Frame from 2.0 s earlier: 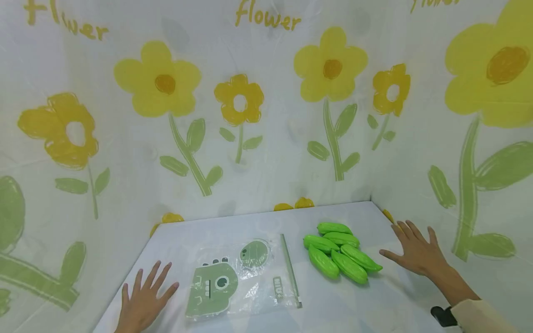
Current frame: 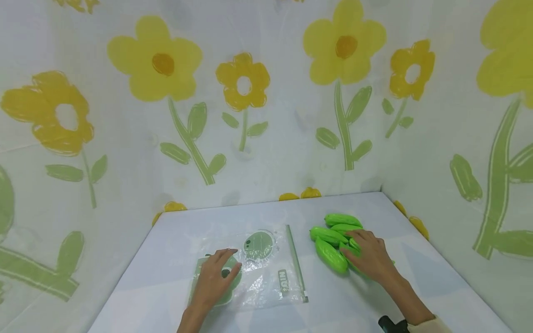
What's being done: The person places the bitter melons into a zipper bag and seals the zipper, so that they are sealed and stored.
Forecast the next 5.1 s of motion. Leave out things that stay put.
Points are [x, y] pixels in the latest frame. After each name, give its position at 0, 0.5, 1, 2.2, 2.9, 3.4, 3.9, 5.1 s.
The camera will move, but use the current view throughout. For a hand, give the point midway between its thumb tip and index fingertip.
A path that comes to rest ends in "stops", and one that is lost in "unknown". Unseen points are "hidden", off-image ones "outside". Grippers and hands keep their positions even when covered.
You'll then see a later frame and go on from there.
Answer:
clear zipper bag with green dinosaur print: [248, 270] [248, 270] [248, 270] [248, 270] [245, 267] [244, 270] [242, 269] [235, 258]
left hand: [237, 260] [253, 257] [263, 256] [281, 254] [285, 251] [296, 243] [285, 251] [254, 244]
right hand: [342, 243] [325, 245] [309, 249] [297, 253] [291, 254] [293, 255] [287, 256] [286, 258]

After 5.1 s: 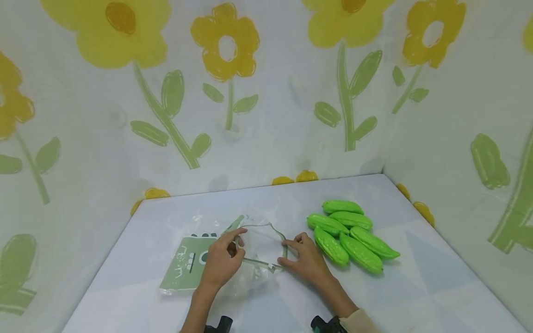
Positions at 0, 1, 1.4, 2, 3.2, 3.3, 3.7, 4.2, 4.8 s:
clear zipper bag with green dinosaur print: [222, 254] [221, 255] [218, 255] [214, 254] [212, 254] stops
green bitter melon: [331, 247] [331, 247] [331, 247] [325, 248] [294, 225] [285, 224] [264, 226] [245, 239] [243, 242]
left hand: [242, 241] [241, 244] [238, 242] [229, 239] [231, 240] stops
right hand: [279, 253] [277, 253] [295, 239] [327, 241] [298, 221] [291, 219] [269, 220] [263, 222] [319, 219]

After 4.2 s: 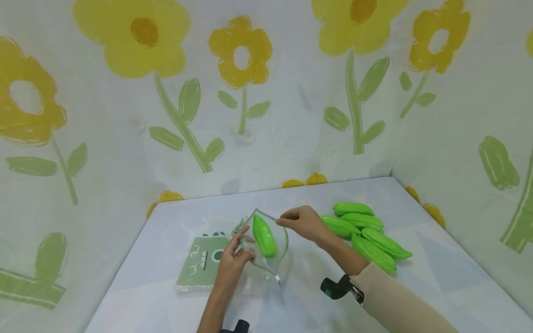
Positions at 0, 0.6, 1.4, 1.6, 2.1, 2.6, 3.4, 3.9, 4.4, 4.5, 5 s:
green bitter melon: [374, 253] [374, 253] [374, 253] [374, 253] [367, 251] [366, 253] [341, 234] [320, 223] [308, 215] [306, 214] [285, 217]
left hand: [250, 240] [250, 241] [250, 241] [250, 241] [250, 240] [249, 241] [242, 235] [246, 226] [253, 224] [253, 225] [254, 230]
right hand: [278, 222] [331, 219] [367, 245] [368, 249] [369, 253] [365, 251] [340, 230] [323, 216] [313, 208] [311, 208] [291, 211]

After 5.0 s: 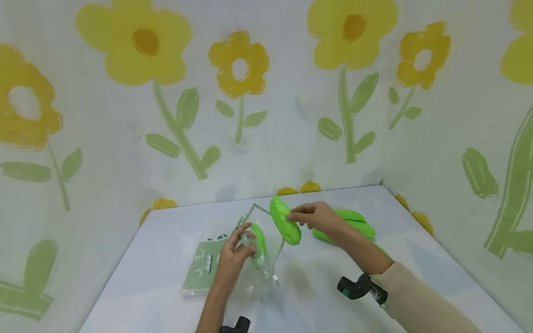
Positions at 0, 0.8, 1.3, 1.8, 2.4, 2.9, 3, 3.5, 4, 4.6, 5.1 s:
green bitter melon: [258, 244] [250, 261] [250, 261] [247, 261] [246, 262] [245, 262] [245, 262] [245, 262] [246, 263] stops
green bitter melon: [285, 221] [261, 239] [260, 240] [258, 239] [257, 240] [257, 240] [257, 240] [257, 240] [257, 241] [257, 241] [260, 245]
green bitter melon: [382, 253] [382, 253] [382, 253] [382, 253] [370, 249] [367, 245] [361, 241] [328, 227] [306, 220] [285, 221] [268, 225]
right hand: [287, 217] [288, 218] [329, 223] [363, 242] [373, 251] [369, 246] [363, 243] [332, 226] [311, 220] [292, 219] [273, 223]

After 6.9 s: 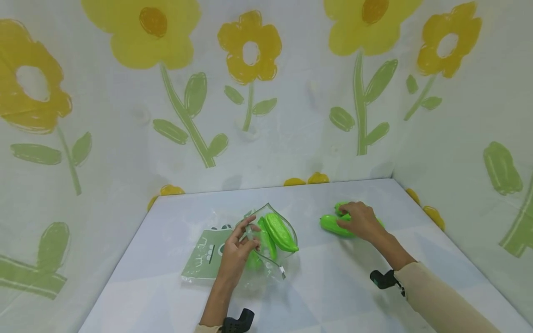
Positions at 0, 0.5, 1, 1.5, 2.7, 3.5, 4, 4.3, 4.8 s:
green bitter melon: [266, 240] [266, 239] [266, 239] [266, 239] [267, 241] [259, 251] [258, 256] stops
green bitter melon: [281, 231] [280, 232] [281, 233] [280, 232] [281, 233] [269, 234] [266, 235] [267, 236] [266, 242]
green bitter melon: [337, 225] [334, 223] [335, 223] [334, 221] [311, 232] [289, 238] stops
right hand: [337, 218] [335, 221] [336, 224] [334, 222] [302, 226] [284, 232] [281, 230] [281, 230] [277, 234]

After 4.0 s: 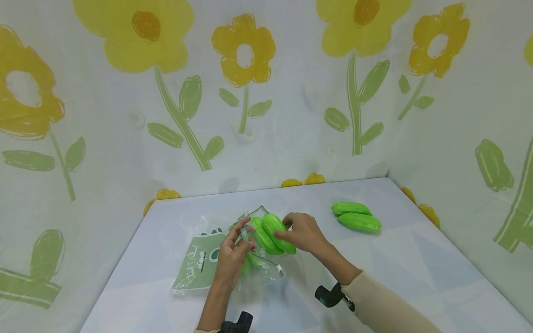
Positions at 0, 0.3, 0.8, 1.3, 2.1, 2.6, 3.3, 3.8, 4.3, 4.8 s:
green bitter melon: [279, 234] [280, 233] [275, 237] [270, 239] stops
green bitter melon: [360, 222] [360, 222] [360, 222] [360, 222] [360, 222] [360, 222] [354, 217] [349, 211] [331, 212] [314, 212]
right hand: [277, 231] [278, 231] [274, 235] [269, 238] [279, 230] [320, 221] [358, 222] [355, 222] [336, 221] [320, 222]

